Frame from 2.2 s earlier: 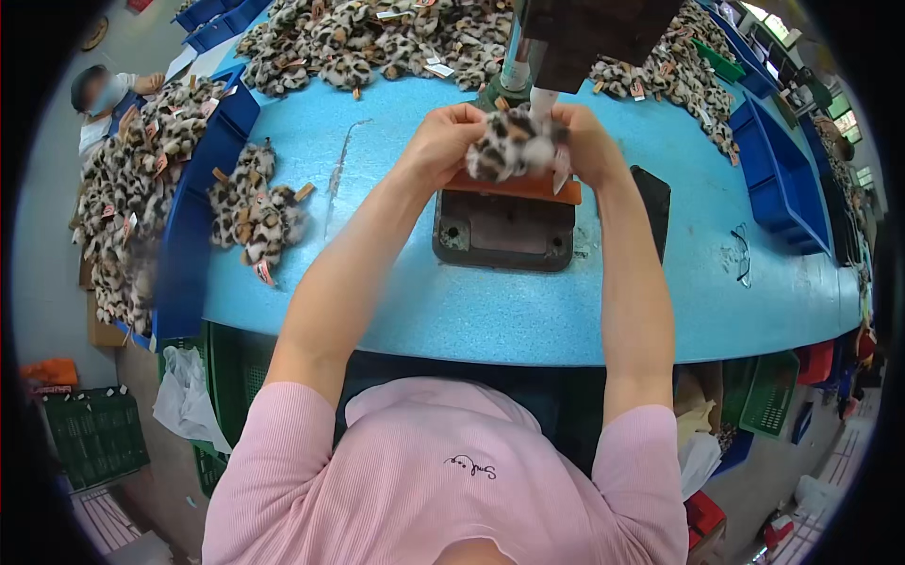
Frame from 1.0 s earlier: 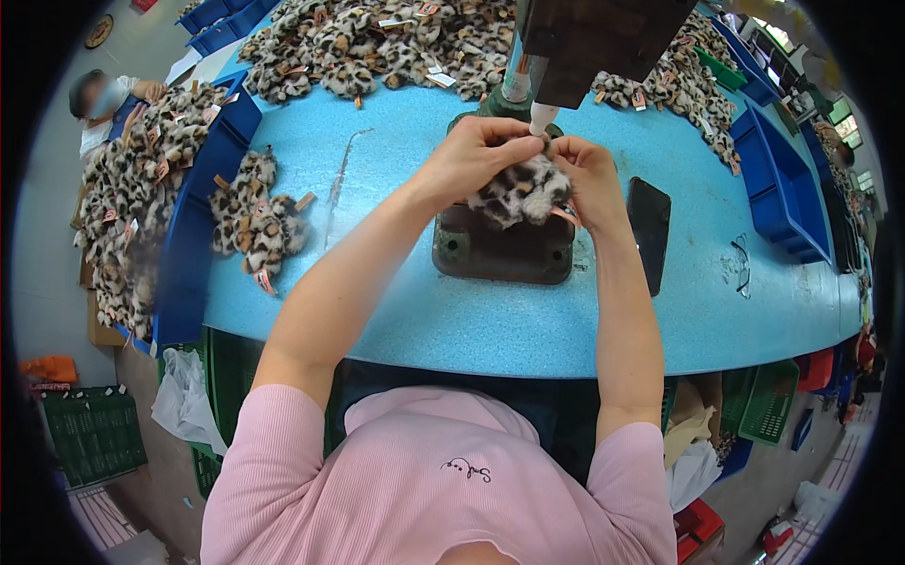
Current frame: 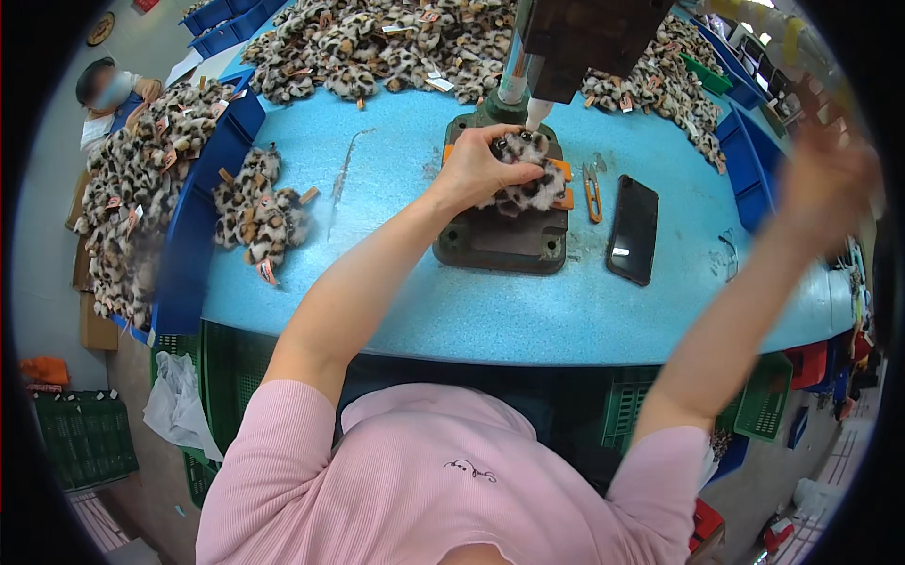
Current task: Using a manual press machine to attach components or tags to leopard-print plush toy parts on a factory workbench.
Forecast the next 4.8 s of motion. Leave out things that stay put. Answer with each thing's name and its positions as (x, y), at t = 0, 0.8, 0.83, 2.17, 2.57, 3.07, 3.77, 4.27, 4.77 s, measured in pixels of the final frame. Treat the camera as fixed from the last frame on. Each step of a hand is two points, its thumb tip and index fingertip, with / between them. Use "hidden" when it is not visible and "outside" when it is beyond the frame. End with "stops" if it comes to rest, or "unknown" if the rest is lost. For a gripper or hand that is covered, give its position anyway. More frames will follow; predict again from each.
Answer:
leopard-print plush toy part: (526, 175) (529, 169) (531, 177) (525, 176) (528, 174) (525, 175) (531, 165) (551, 204) (534, 172)
press lever wrapped in white cloth and yellow tape: (778, 31) (778, 31) (778, 31) (778, 31) (778, 31) (778, 31) (768, 215) hidden hidden
left hand: (537, 174)/(525, 138) (489, 134)/(496, 136) (493, 140)/(502, 140) (508, 146)/(504, 141) (507, 157)/(514, 150) (501, 156)/(510, 151) (508, 140)/(511, 143) (537, 177)/(536, 174) (513, 146)/(508, 143)
right hand: (821, 113)/(827, 118) (538, 173)/(536, 168) (548, 181)/(542, 173) (535, 155)/(534, 147) (554, 141)/(548, 140) (539, 128)/(535, 138) (842, 378)/(845, 309) (555, 154)/(547, 142) (552, 122)/(554, 127)

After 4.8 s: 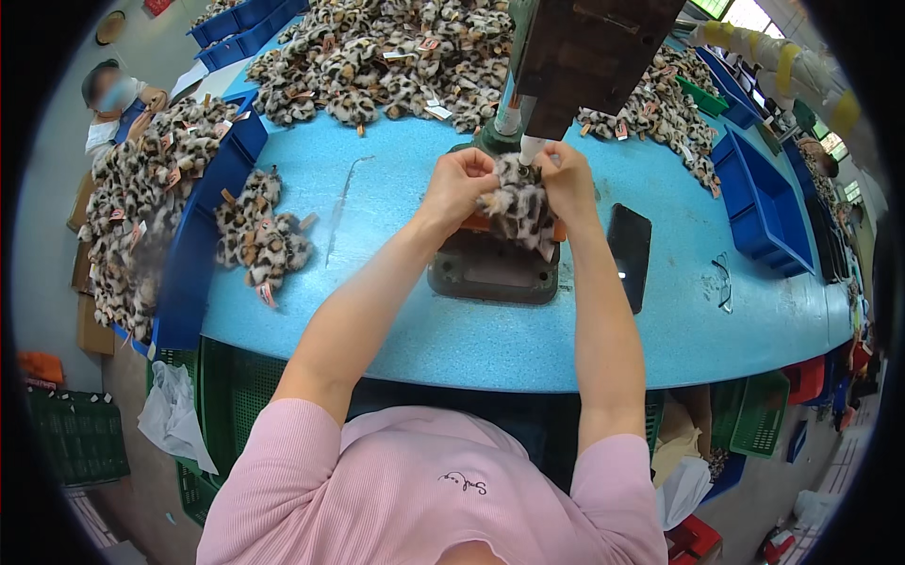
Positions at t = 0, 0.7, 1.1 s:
leopard-print plush toy part: (519, 203) (512, 205) (514, 224)

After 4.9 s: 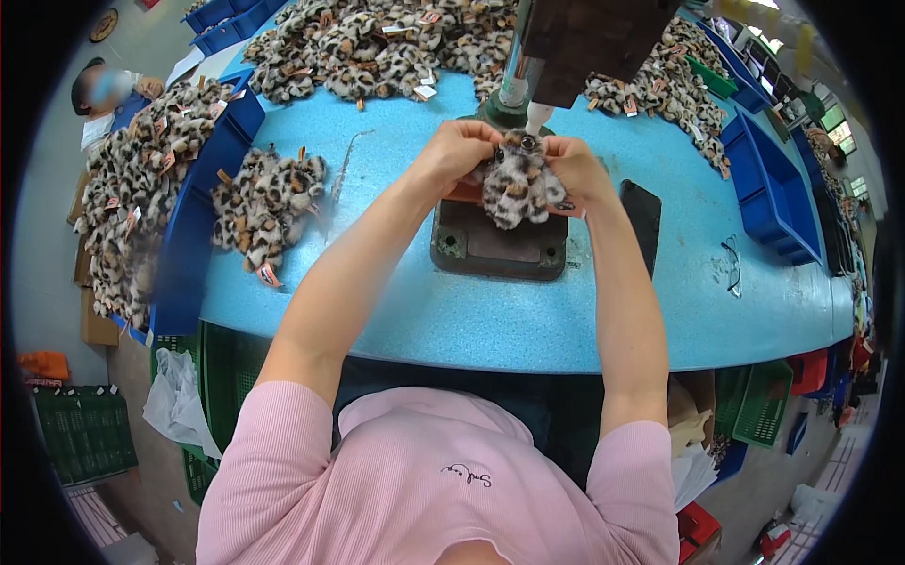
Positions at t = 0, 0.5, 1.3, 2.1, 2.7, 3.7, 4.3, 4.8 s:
left hand: (492, 150)/(501, 147) (536, 175)/(533, 148) (538, 178)/(527, 149) (487, 144)/(488, 153) (483, 145)/(489, 142) (497, 139)/(497, 136) (498, 161)/(505, 156) (503, 162)/(508, 158)
right hand: (526, 159)/(529, 159) (546, 157)/(546, 149) (545, 131)/(540, 134) (669, 165)/(641, 161) (525, 211)/(531, 198) (534, 148)/(538, 146) (548, 137)/(540, 139) (543, 133)/(539, 141)

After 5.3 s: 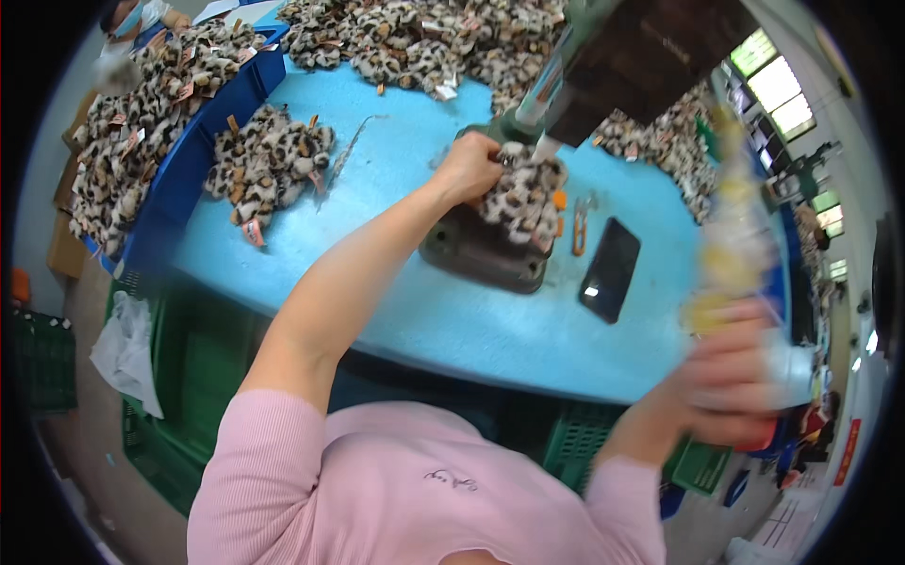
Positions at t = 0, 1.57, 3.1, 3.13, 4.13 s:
leopard-print plush toy part: (522, 192) (539, 202) (306, 173) (296, 180) hidden
press lever wrapped in white cloth and yellow tape: (735, 247) (840, 138) stops
left hand: (496, 174)/(495, 173) (520, 171)/(517, 173) (322, 153)/(317, 132) (300, 162)/(294, 142) (465, 170)/(470, 145)
right hand: (786, 367)/(770, 336) (547, 153)/(538, 156) (498, 230)/(509, 201) (507, 237)/(515, 214) (473, 196)/(488, 173)

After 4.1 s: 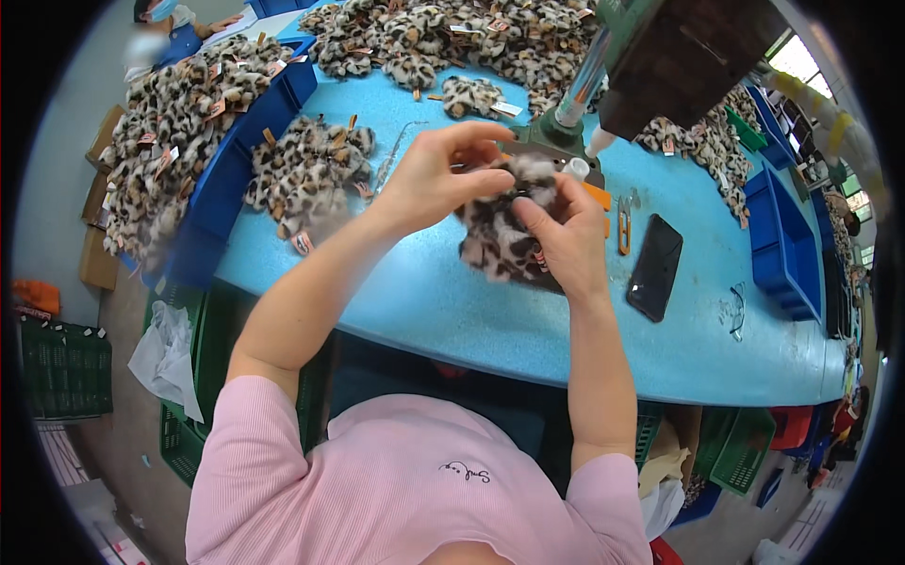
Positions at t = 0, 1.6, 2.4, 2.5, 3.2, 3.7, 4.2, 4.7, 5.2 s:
leopard-print plush toy part: (509, 219) (555, 200) (555, 202) (556, 204) (559, 199) stops
press lever wrapped in white cloth and yellow tape: (826, 124) (826, 124) (826, 124) (826, 124) (764, 251) (819, 192) (851, 141) stops
left hand: (508, 178)/(508, 152) (579, 183)/(581, 165) (578, 184)/(576, 172) (573, 190)/(572, 175) (579, 195)/(567, 162) (346, 375)/(347, 386) (372, 312)/(376, 316) (364, 361)/(365, 362) (356, 361)/(355, 360)
right hand: (517, 204)/(527, 180) (577, 183)/(575, 172) (579, 161)/(577, 155) (573, 164)/(573, 159) (767, 498)/(761, 404) (555, 430)/(548, 434) (560, 284)/(556, 287) (562, 337)/(559, 338) (565, 367)/(562, 366)

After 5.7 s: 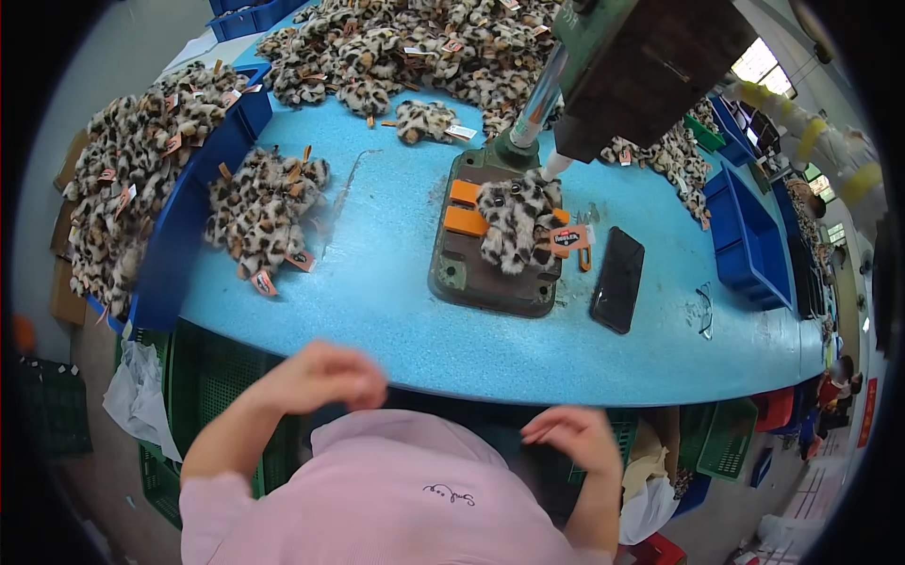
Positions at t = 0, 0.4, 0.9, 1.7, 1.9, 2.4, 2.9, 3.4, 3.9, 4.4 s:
leopard-print plush toy part: (519, 220) (520, 225) (517, 276) (519, 247) (523, 215) (517, 208) (514, 218) (516, 220) (512, 216) (513, 213)
left hand: (372, 385)/(380, 389) (505, 180)/(507, 197) (500, 272)/(487, 259) (504, 221)/(493, 206) (506, 179)/(501, 178) (512, 178)/(504, 172) (497, 194)/(504, 187) (494, 201)/(505, 198) (505, 194)/(508, 195) (499, 195)/(507, 199)
right hand: (546, 433)/(538, 427) (548, 196)/(543, 200) (532, 279)/(528, 265) (543, 234)/(552, 231) (542, 199)/(552, 198) (542, 190)/(543, 186) (539, 198)/(543, 185) (544, 199)/(544, 187) (541, 176)/(539, 184) (835, 220)/(830, 185)

